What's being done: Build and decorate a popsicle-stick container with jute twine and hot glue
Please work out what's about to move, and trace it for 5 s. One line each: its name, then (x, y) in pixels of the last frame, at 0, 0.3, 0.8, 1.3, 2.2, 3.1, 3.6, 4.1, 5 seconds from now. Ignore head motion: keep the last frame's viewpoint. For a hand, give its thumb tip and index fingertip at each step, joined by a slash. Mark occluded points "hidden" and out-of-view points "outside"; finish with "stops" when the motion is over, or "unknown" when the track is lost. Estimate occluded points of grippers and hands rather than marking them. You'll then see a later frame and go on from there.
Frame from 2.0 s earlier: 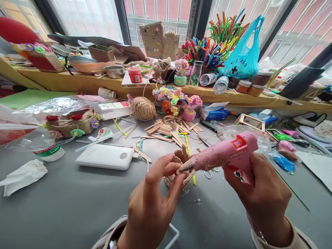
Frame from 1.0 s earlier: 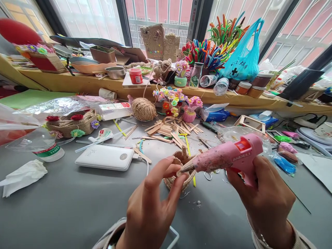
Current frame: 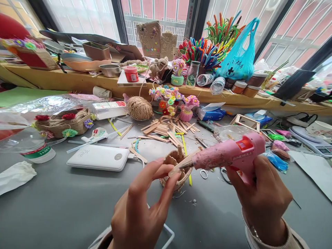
pink hot glue gun: (233, 153) (236, 153) (238, 152) (241, 153) (244, 152) (247, 151) stops
left hand: (172, 176)/(162, 164) (172, 176)/(160, 164) (172, 178)/(159, 169) (170, 179)/(157, 169) (168, 179)/(154, 169) (165, 181)/(150, 167) stops
right hand: (227, 163)/(240, 165) (228, 161)/(240, 163) (230, 162)/(243, 163) (233, 162)/(245, 165) (236, 162)/(247, 168) (241, 160)/(251, 166) (241, 159)/(252, 164) (237, 159)/(253, 167) (237, 160)/(251, 166)

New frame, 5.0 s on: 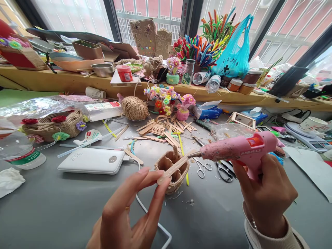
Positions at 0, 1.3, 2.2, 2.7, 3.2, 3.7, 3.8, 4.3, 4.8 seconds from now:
pink hot glue gun: (244, 149) (243, 148) (244, 147) (241, 147) (231, 136) (211, 144) (208, 143) stops
wooden popsicle stick: (175, 167) (172, 169) (172, 170) (173, 169) (165, 162) (155, 163) (165, 169) (176, 188) (181, 193)
left hand: (159, 185)/(144, 173) (154, 190)/(136, 177) (157, 190)/(136, 179) (158, 192)/(136, 178) (144, 173)/(116, 162) (135, 172)/(113, 162) (144, 178)/(120, 167) (148, 194)/(124, 182) (154, 197)/(131, 186)
right hand: (232, 160)/(247, 165) (235, 159)/(246, 164) (237, 158)/(248, 160) (237, 159)/(244, 157) (226, 146)/(235, 143) (207, 144)/(214, 139) (212, 148)/(213, 141) (200, 197)/(201, 171) (206, 194)/(204, 183)

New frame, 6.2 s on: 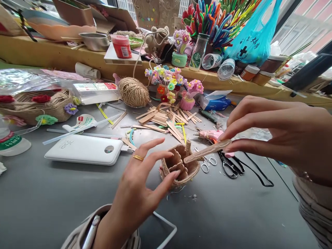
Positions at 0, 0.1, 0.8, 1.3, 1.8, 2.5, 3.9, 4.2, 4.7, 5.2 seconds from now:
wooden popsicle stick: (206, 151) (206, 152) (199, 153) (197, 154) (194, 153) (192, 154) (190, 157) (189, 158) (186, 160) (184, 161)
left hand: (171, 170)/(171, 156) (169, 166)/(174, 161) (173, 164)/(177, 168) (173, 164)/(177, 168) (173, 165)/(177, 169) (174, 164)/(177, 168) stops
right hand: (227, 152)/(223, 143) (225, 153)/(220, 145) (217, 155)/(215, 149) (214, 154)/(213, 149) (208, 154)/(208, 150) (201, 154)/(204, 151) (197, 155)/(198, 155) (196, 154)/(196, 154) (191, 157)/(192, 160) (188, 158)/(189, 160)

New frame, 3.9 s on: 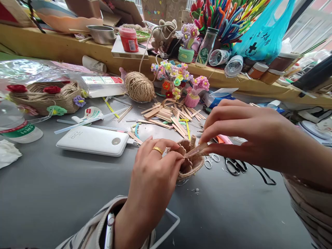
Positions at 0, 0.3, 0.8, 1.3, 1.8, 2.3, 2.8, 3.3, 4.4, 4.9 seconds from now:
wooden popsicle stick: (196, 150) (195, 151) (191, 153) (190, 154) (189, 154) (188, 155) (186, 157) stops
right hand: (204, 147)/(204, 148) (204, 146)/(202, 147) (198, 150)/(198, 153) (195, 151)/(195, 153) (194, 147)/(195, 153) (193, 148)/(195, 155) (191, 151)/(195, 157) (190, 152)/(193, 157) (186, 154)/(191, 159) (189, 157)/(189, 159)

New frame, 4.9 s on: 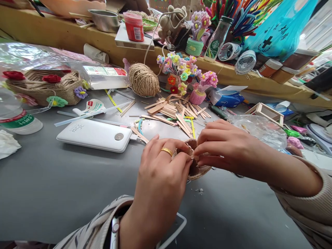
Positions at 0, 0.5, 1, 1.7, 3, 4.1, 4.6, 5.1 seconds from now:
left hand: (188, 157)/(192, 161) (188, 157)/(192, 161) (188, 157)/(192, 162) (188, 156)/(192, 161) (183, 160)/(189, 163) (185, 159)/(190, 161) stops
right hand: (198, 158)/(197, 159) (198, 155)/(199, 159) (196, 156)/(201, 163) (194, 155)/(200, 162) (194, 153)/(200, 162) (192, 154)/(202, 163) (191, 152)/(199, 163) (196, 153)/(196, 161)

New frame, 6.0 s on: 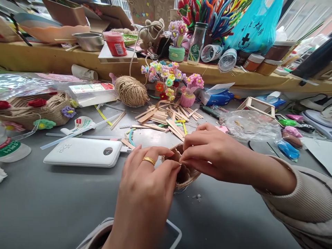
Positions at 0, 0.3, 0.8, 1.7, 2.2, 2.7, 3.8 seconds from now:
jute-wrapped popsicle-stick container: (183, 169) (183, 169) (183, 169) (180, 168) (183, 169) (181, 168) (170, 166)
left hand: (173, 169)/(177, 167) (177, 163)/(178, 167) (176, 165)/(178, 167) (178, 184)/(152, 146) (176, 181)/(165, 161) (180, 179)/(171, 170) (173, 177)/(138, 158)
right hand: (185, 160)/(187, 166) (181, 158)/(187, 163) (185, 135)/(184, 144) (221, 142)/(219, 135) (230, 152)/(227, 150) (203, 172)/(194, 167) (227, 172)/(221, 184)

